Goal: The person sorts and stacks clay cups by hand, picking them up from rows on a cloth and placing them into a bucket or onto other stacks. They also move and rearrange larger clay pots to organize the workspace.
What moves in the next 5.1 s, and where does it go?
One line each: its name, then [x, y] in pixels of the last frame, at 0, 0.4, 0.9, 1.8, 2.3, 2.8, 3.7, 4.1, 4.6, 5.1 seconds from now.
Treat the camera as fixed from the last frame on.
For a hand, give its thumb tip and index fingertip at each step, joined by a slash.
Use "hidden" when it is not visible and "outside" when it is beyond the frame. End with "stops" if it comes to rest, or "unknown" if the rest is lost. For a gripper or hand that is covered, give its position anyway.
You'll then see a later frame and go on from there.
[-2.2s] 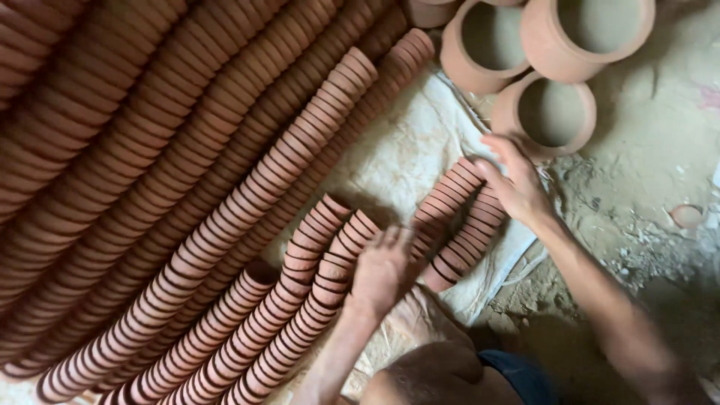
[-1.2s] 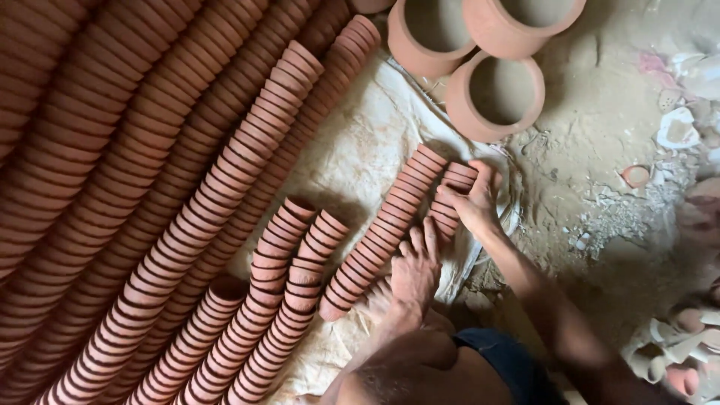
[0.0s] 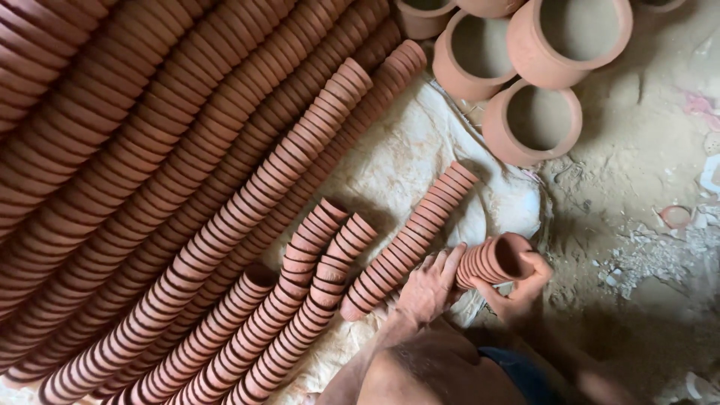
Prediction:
short stack of clay cups: [501, 259] [505, 228] [516, 213] [472, 229] stops
short stack of clay cups: [464, 270] [470, 261] [462, 261] [412, 220] [402, 216] [384, 213] [380, 88] outside [404, 51] [397, 59]
left hand: [456, 289]/[460, 242] [469, 283]/[462, 232] [460, 288]/[449, 233] [422, 250]/[387, 194] [425, 255]/[381, 192] [412, 252]/[346, 192] [396, 143]/[336, 57] [418, 36]/outside [372, 80]/[392, 13] [378, 83]/[389, 23]
right hand: [477, 279]/[526, 256] [481, 252]/[530, 210] [498, 229]/[536, 195] [473, 229]/[497, 182] [442, 244]/[440, 175] [397, 259]/[416, 197] [498, 200]/[499, 188] [491, 204]/[484, 197] [486, 212]/[480, 207] [486, 212]/[480, 206]

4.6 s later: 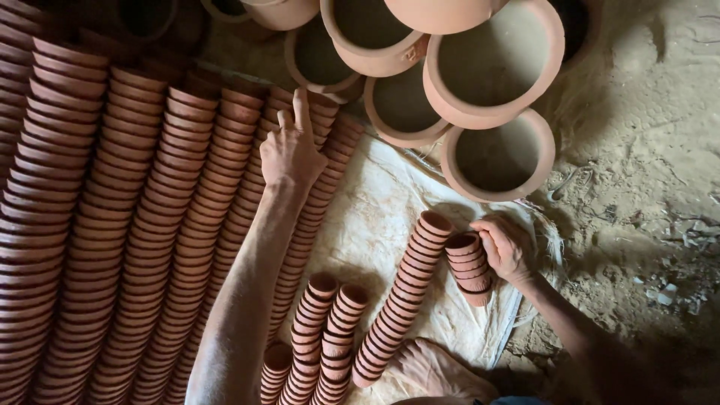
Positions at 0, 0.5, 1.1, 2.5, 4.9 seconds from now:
short stack of clay cups: [318, 118] [319, 123] [314, 117] [288, 102] [293, 112]
left hand: [308, 149]/[293, 84] [319, 145]/[300, 89] [316, 145]/[293, 76] [295, 149]/[258, 119] unknown
right hand: [484, 228]/[477, 223] [485, 227]/[477, 221] [483, 217]/[476, 212] [309, 80]/[298, 74] [310, 65]/[302, 54]

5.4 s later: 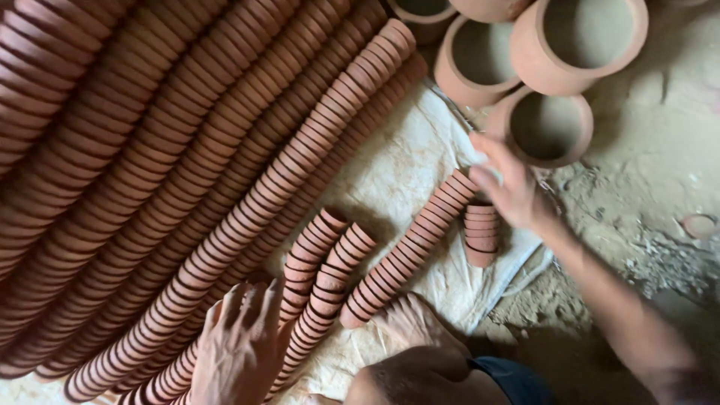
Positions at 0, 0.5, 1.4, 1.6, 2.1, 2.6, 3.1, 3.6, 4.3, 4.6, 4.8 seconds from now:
short stack of clay cups: [480, 234] [478, 236] [323, 300] [269, 379] outside outside outside hidden hidden hidden outside
left hand: outside/[289, 363] [256, 391]/[245, 343] outside/[224, 379] outside/[211, 399] outside outside outside [305, 295]/[280, 257] [309, 284]/[285, 249] [292, 280]/[271, 250] [288, 292]/[266, 261]
right hand: [475, 169]/[477, 136] [465, 258]/[487, 209] outside/[314, 386] outside [303, 368]/[279, 350] [336, 245]/[334, 224] [331, 235]/[333, 233] [334, 236]/[342, 233] [324, 244]/[329, 234] [324, 250]/[328, 239] [330, 250]/[336, 243]

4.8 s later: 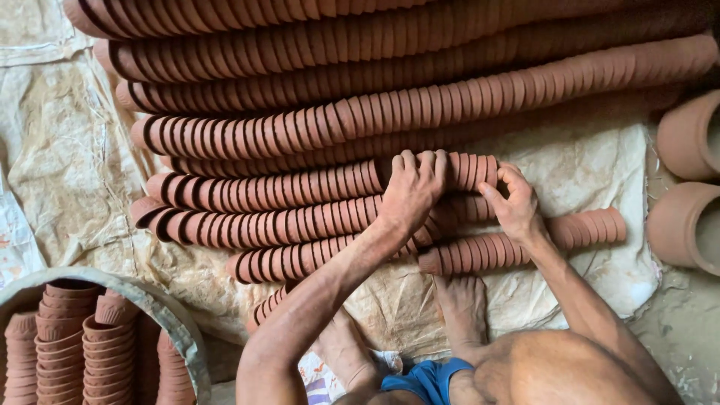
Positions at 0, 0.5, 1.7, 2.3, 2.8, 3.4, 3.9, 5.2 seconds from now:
stack of about ten clay cups: [456, 172] [451, 169] [539, 156] [522, 148] stops
long row of nested clay cups: [343, 250] [343, 250] [343, 250] [343, 250] [369, 244] [375, 251] [294, 303] [369, 249]
left hand: [418, 189]/[434, 148] [420, 180]/[428, 148] [505, 175]/[521, 138] [442, 228]/[451, 189] [453, 237]/[456, 195] [385, 214]/[397, 177] [287, 236]/[252, 187] [422, 260]/[428, 223]
right hand: [484, 185]/[491, 183] [479, 181]/[484, 178] [567, 161]/[565, 161] [484, 215]/[509, 182] [485, 226]/[488, 199] [487, 219]/[493, 192] [467, 258]/[458, 237] [465, 237]/[464, 192]

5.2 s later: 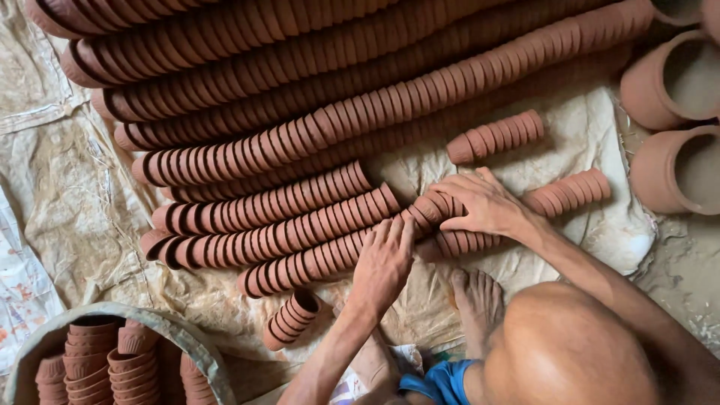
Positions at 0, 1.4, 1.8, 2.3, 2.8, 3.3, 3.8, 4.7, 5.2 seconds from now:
long row of nested clay cups: [276, 237] [276, 237] [276, 237] [303, 226] [292, 226] [293, 222] [298, 225] stops
long row of nested clay cups: [351, 250] [384, 237] stops
medium row of nested clay cups: [261, 206] [261, 206] [261, 206] [261, 206] [261, 206] [261, 206] [274, 186] [285, 184] [275, 190]
left hand: [406, 255]/[405, 217] [369, 196]/[365, 162] [302, 177]/[297, 163] [146, 227]/[144, 236] [151, 228]/[161, 245] [162, 239]/[166, 255] [162, 197]/[154, 200] [160, 204]/[170, 201] [126, 220]/[120, 219]
right hand: [445, 227]/[436, 184] [396, 209]/[404, 213] [393, 217]/[404, 223] [372, 219]/[372, 198] [225, 279]/[207, 236] [225, 270]/[208, 241] [222, 225]/[194, 189] [223, 224]/[192, 194] [224, 230]/[189, 205]

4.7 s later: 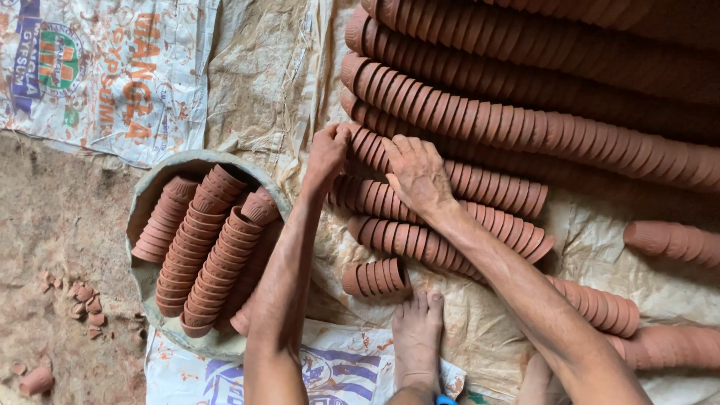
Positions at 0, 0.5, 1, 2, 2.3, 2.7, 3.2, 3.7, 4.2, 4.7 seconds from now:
stack of about ten clay cups: [675, 242] [675, 242] [675, 242] [698, 264] [702, 264] [657, 255] [611, 230] [602, 227] [627, 237] [627, 237]
medium row of nested clay cups: [652, 348] [652, 348] [652, 348] [652, 348] [652, 348] [652, 348] [652, 348] [652, 348] [652, 348] [632, 361]
left hand: [346, 127]/[348, 128] [317, 124]/[307, 119] [411, 233]/[413, 195] [659, 292]/[703, 268] [684, 260]/outside [628, 252]/[682, 233] [593, 242]/[631, 207] [598, 260]/[624, 212] [533, 271]/[551, 229] [564, 341]/[597, 310]
right hand: [389, 179]/[390, 139] [393, 187]/[387, 148] [593, 267]/[589, 228] outside outside [702, 281]/[689, 276] [646, 252]/[636, 249] [622, 243]/[624, 242] [652, 283]/[679, 258] outside

